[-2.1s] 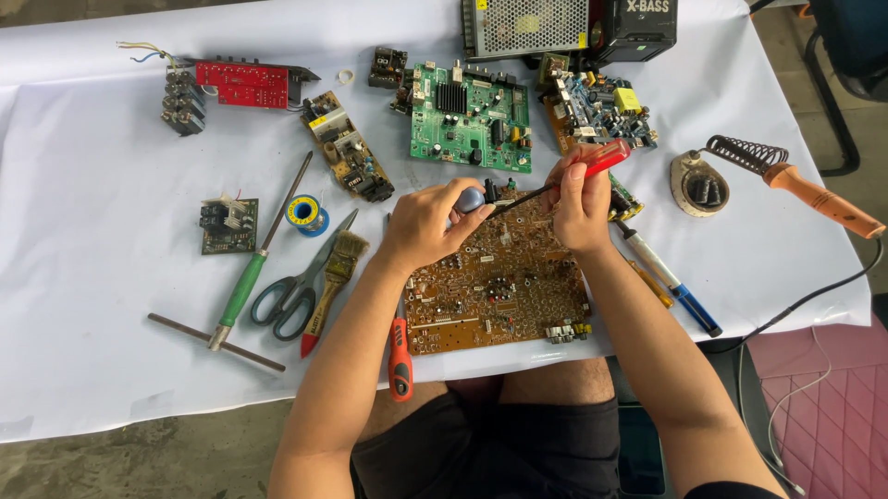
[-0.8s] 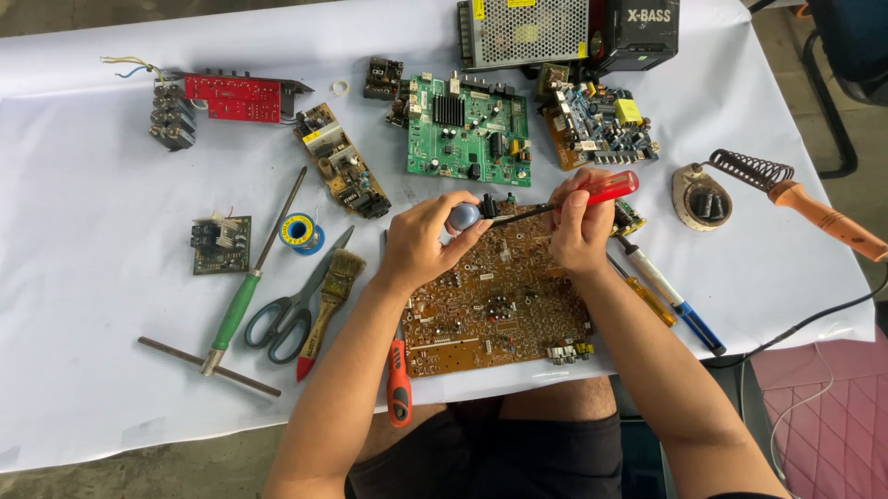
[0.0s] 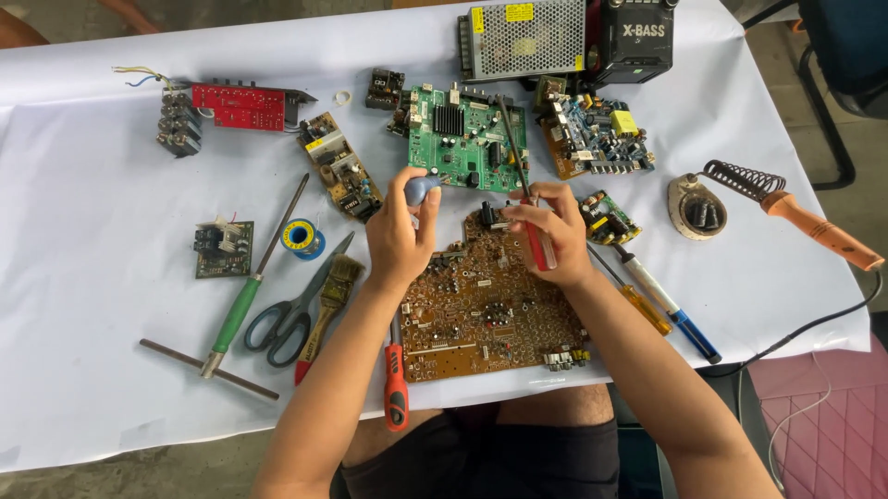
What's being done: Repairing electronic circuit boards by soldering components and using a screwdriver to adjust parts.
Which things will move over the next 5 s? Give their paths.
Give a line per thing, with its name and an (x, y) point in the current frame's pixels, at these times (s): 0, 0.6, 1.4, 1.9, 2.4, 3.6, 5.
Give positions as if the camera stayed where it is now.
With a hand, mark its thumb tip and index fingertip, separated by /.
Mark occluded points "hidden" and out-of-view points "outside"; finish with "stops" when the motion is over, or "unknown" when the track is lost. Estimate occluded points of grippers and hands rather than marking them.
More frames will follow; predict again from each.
blue-handled screwdriver: (420, 189) (421, 185) (424, 189) (429, 202) (384, 193) (377, 195) (432, 195)
translucent red-handled screwdriver: (533, 222) (537, 185) (520, 181) (521, 184) (455, 232) (485, 196) (565, 176)
large brown circuit board: (494, 301) (494, 301) (494, 301) (494, 301) (494, 301) (482, 271) (483, 271)
left hand: (435, 193)/(423, 170) (436, 190)/(421, 170) (439, 196)/(428, 174) (440, 212)/(432, 187) (388, 205)/(373, 182) (382, 203)/(368, 181) (458, 194)/(439, 179)
right hand: (514, 219)/(508, 211) (523, 187)/(523, 181) (505, 185)/(506, 180) (504, 184)/(503, 181) (460, 243)/(447, 236) (471, 208)/(467, 198) (548, 171)/(535, 174)

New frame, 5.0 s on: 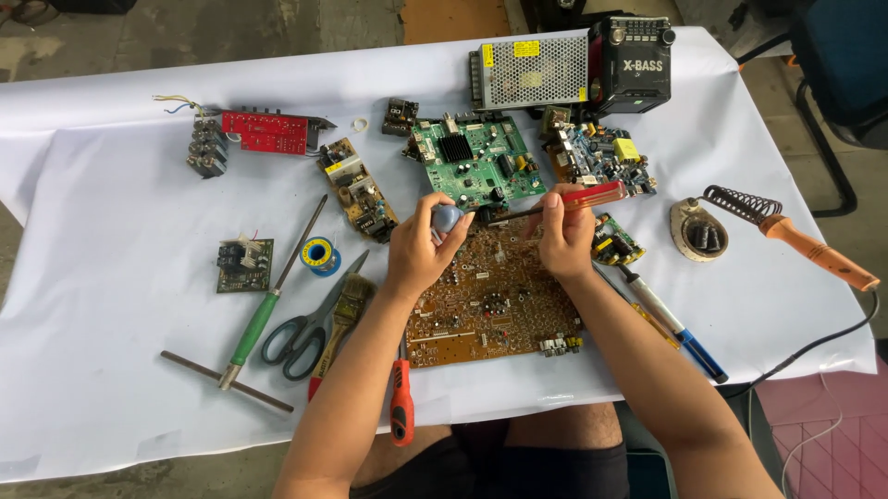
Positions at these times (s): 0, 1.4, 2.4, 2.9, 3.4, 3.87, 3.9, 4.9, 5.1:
blue-handled screwdriver: (445, 219) (452, 219) (457, 225) (458, 223) (457, 222) (458, 224) (457, 223) (467, 232) (473, 232)
translucent red-handled screwdriver: (572, 202) (574, 189) (558, 194) (551, 197) (553, 191) (556, 194) stops
left hand: (471, 218)/(453, 204) (474, 220)/(469, 215) (478, 228)/(474, 216) (479, 228)/(472, 212) (478, 227)/(471, 214) (478, 229)/(471, 214) (478, 229)/(471, 215) (488, 237)/(484, 223) (491, 240)/(487, 221)
right hand: (556, 197)/(544, 200) (566, 181)/(547, 192) (543, 188)/(523, 204) (531, 192)/(517, 202) (533, 190)/(521, 198) (538, 191)/(524, 198) (540, 191)/(525, 197) stops

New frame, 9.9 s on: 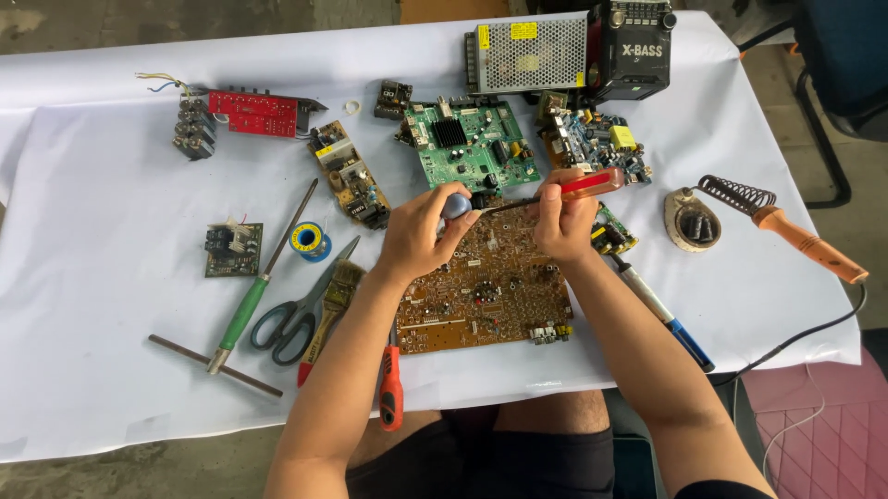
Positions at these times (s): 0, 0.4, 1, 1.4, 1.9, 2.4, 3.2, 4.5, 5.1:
translucent red-handled screwdriver: (570, 191) (554, 191) (554, 188) (550, 192) (539, 197) (542, 195) (542, 197) (540, 197) (547, 192)
right hand: (553, 188)/(539, 189) (533, 188)/(523, 191) (534, 186)/(524, 190) (529, 189)/(519, 194) (518, 197)/(510, 199) (521, 193)/(512, 196) (519, 195)/(510, 197) (518, 197)/(511, 198) (526, 192)/(516, 197)

